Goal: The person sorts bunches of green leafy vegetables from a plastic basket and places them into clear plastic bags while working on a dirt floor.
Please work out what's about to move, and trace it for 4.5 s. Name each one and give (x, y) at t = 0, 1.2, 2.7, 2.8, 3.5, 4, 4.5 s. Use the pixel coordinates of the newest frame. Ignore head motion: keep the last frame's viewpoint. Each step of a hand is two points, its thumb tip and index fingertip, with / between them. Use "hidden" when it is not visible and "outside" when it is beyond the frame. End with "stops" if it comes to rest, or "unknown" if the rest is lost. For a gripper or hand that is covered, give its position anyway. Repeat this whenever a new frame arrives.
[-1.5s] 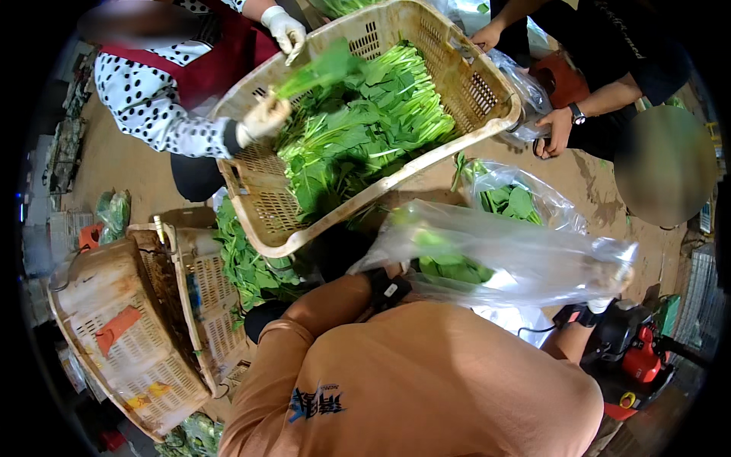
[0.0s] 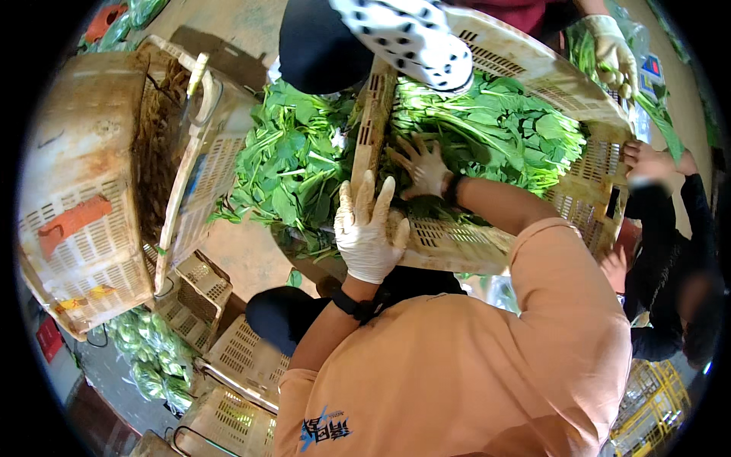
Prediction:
clear plastic bag: (493, 290) (493, 290) (493, 290) (493, 290) (551, 347) (511, 305) (544, 335)
bunch of leafy greens: (425, 183) (318, 210) (441, 116) (427, 109) (503, 275) (497, 286) (497, 286)
bunch of long-stemmed greens: hidden hidden (345, 250) (356, 245) (401, 257) (526, 327) (535, 328)
left hand: (402, 221)/(390, 182) (268, 206)/(264, 176) (319, 234)/(332, 207) (322, 231)/(334, 203) (417, 260)/(410, 246) (526, 330)/(541, 320) (542, 324)/(553, 310)
right hand: (407, 197)/(393, 153) (336, 178)/(316, 166) (490, 173)/(488, 152) (486, 175)/(482, 152) (485, 295)/(485, 289) (495, 300)/(495, 300) (510, 305)/(523, 295)

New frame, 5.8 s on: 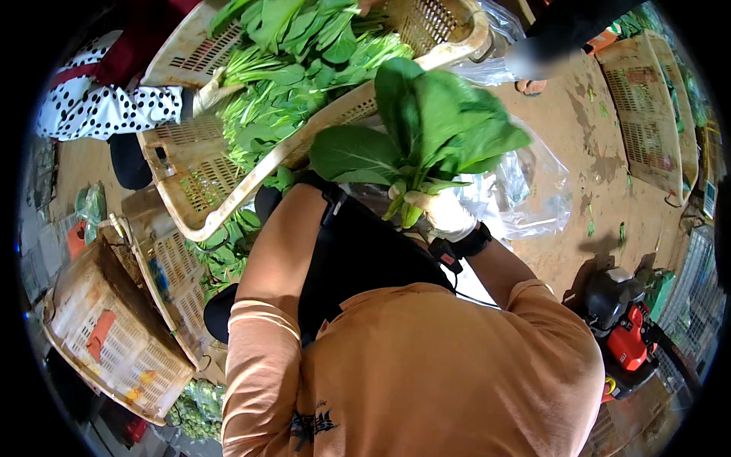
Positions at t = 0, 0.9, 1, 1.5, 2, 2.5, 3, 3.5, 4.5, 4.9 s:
clear plastic bag: (375, 200) (396, 152) (396, 150) (414, 176) (414, 176) (414, 176) (414, 176) (414, 176) (414, 176) (399, 155)
clear plastic bag: (520, 189) (520, 189) (520, 189) (512, 166) (491, 168) (501, 173) (495, 209) (357, 208) (185, 256) (225, 256)
bunch of broad-leaved greens: (420, 137) (389, 146) (387, 150) hidden hidden hidden hidden hidden hidden hidden
bunch of thick-stemmed greens: hidden (481, 142) (481, 142) (481, 142) (491, 147) (498, 148) (500, 192) (476, 240) (390, 164) (403, 154)
bunch of long-stemmed greens: hidden hidden hidden hidden hidden (418, 119) (452, 134) (183, 282) (167, 378) (203, 328)
left hand: (365, 157)/(372, 137) (322, 181)/(313, 170) (314, 189)/(306, 180) (448, 110)/(447, 79) (421, 121)/(413, 111) (429, 131)/(425, 115) (471, 147)/(471, 139) (214, 300)/(202, 280) (143, 361)/(124, 357) (355, 179)/(336, 168)
right hand: (406, 199)/(398, 186) (354, 164)/(349, 175) (389, 186)/(378, 192) (417, 122)/(411, 117) (432, 123)/(443, 120) (488, 141)/(484, 134) (472, 179)/(468, 152) (486, 248)/(458, 219) (413, 174)/(406, 139) (414, 174)/(418, 136)

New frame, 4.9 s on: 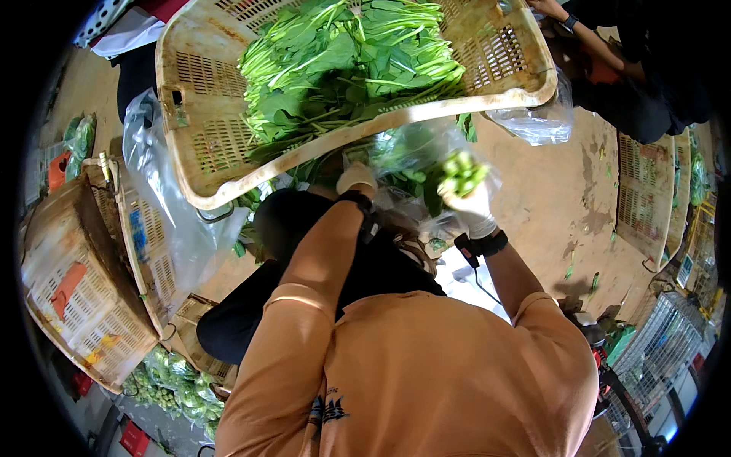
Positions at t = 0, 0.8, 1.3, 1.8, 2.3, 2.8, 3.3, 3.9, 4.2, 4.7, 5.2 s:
clear plastic bag: (417, 166) (391, 171) (385, 168) (391, 166) (438, 168) (515, 148) (476, 157) stops
bunch of thick-stemmed greens: (457, 179) (399, 184) hidden hidden hidden hidden hidden hidden hidden hidden hidden
bunch of long-stemmed greens: (191, 311) (292, 221) (405, 200) (408, 217) (394, 179) (446, 168) (275, 108) (275, 102) (276, 106) (172, 121) (170, 219)
left hand: (369, 178)/(352, 163) (305, 187)/(304, 183) (425, 179)/(420, 173) (412, 180)/(408, 171) (404, 166)/(393, 148) (465, 154)/(462, 128) (221, 58)/(256, 34) (265, 80)/(282, 71) (271, 75)/(284, 66) (170, 114)/(164, 68) (145, 211)/(150, 188)
right hand: (441, 192)/(454, 158) (365, 198)/(348, 184) (422, 195)/(420, 188) (422, 199)/(420, 189) (468, 165)/(497, 137) (540, 130)/(562, 113) (487, 16)/(472, 10) (430, 23)/(431, 31) outside (131, 102)/(153, 66) (120, 80)/(123, 106)

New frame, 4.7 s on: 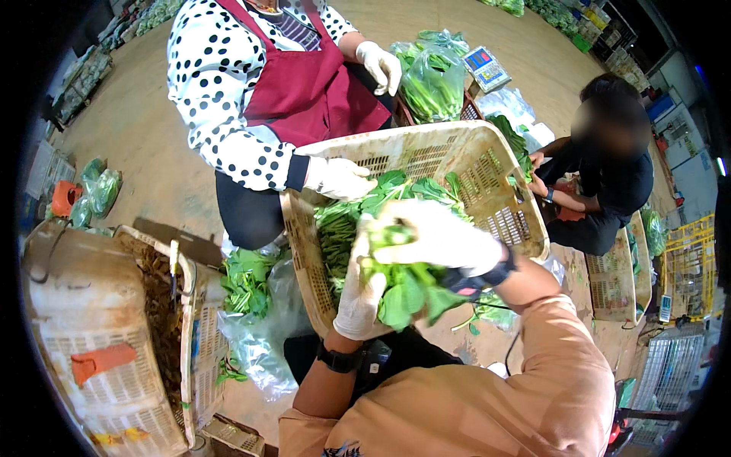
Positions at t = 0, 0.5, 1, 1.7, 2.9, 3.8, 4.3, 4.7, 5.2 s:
bunch of long-stemmed greens: (405, 280) (323, 329) (327, 316) (279, 340) (283, 351) (327, 335) (351, 321) (362, 297) (510, 337)
left hand: (385, 271)/(366, 228) (273, 331)/(277, 312) (269, 336)/(263, 306) (238, 364)/(232, 336) (226, 368)/(228, 347) (289, 330)/(276, 307) (302, 314)/(296, 287) (421, 328)/(396, 286) (528, 312)/(536, 296)
right hand: (386, 255)/(388, 231) (314, 209)/(305, 234) (282, 281)/(283, 282) (399, 184)/(387, 184) (317, 244)/(304, 237) (270, 310)/(251, 279) (277, 258)/(257, 244) (402, 352)/(400, 287) (524, 336)/(529, 325)

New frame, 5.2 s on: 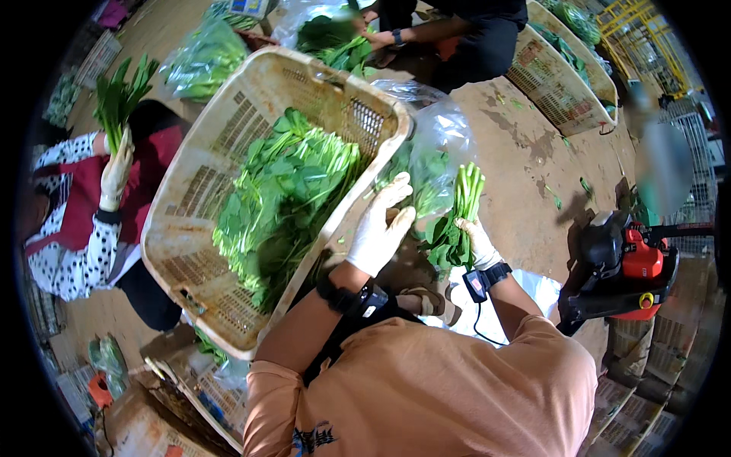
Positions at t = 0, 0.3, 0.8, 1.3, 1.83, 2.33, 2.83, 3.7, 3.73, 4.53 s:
clear plastic bag: (432, 160) (423, 151) (423, 166) (419, 163) (415, 171) (404, 196) (387, 237) stops
bunch of long-stemmed greens: (459, 219) (466, 238) (450, 175) (427, 155) (427, 179) (407, 219) (398, 231) stops
handful of leafy greens: hidden hidden hidden hidden hidden hidden hidden (272, 280) (272, 279) (282, 242)
left hand: (409, 212)/(409, 185) (444, 174)/(452, 154) (396, 187)/(398, 181) (408, 206)/(405, 202) (409, 227)/(403, 219) (409, 269)/(413, 238) (237, 276)/(235, 260) (249, 323)/(238, 320) (249, 323)/(239, 320) (228, 339)/(220, 337)
right hand: (456, 223)/(458, 203) (465, 245)/(457, 224) (449, 175)/(445, 170) (430, 141)/(434, 139) (430, 137)/(429, 138) (403, 168)/(408, 166) (397, 145)/(386, 142) (259, 286)/(248, 272) (260, 284)/(249, 270) (302, 210)/(288, 208)

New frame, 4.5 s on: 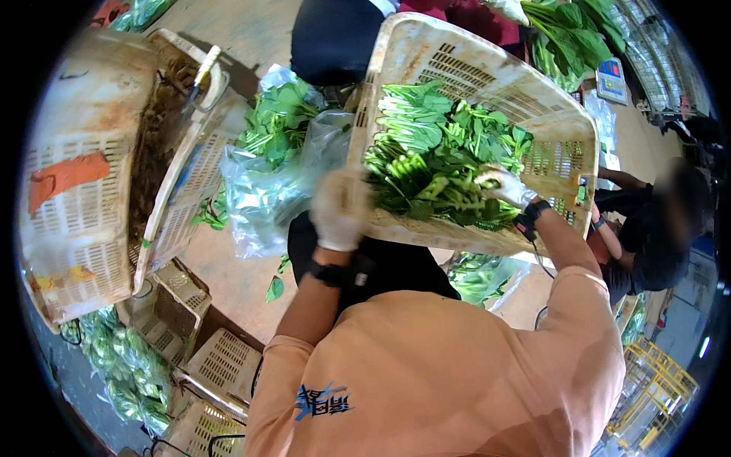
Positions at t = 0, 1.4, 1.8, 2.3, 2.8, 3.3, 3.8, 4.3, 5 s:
clear plastic bag: (276, 194) (210, 273) stops
handful of leafy greens: (445, 186) (503, 160) (464, 185) (464, 185) hidden hidden hidden hidden hidden
bunch of leafy greens: hidden hidden (338, 249) (346, 243) (291, 245) (400, 177) (358, 282) (277, 323) (277, 299)
left hand: (350, 182)/(346, 171) (193, 294)/(159, 311) (362, 238)/(356, 212) (329, 209)/(331, 185) (269, 218)/(259, 192) (421, 177)/(378, 151) (319, 262)/(330, 206) (216, 350)/(205, 341) (215, 316)/(212, 304)
right hand: (484, 199)/(477, 181) (510, 204)/(493, 196) (473, 179)/(461, 172) (480, 176)/(472, 168) (402, 181)/(389, 172) (422, 183)/(411, 133) (378, 241)/(380, 222) (365, 300)/(350, 276) (372, 186)/(363, 170)

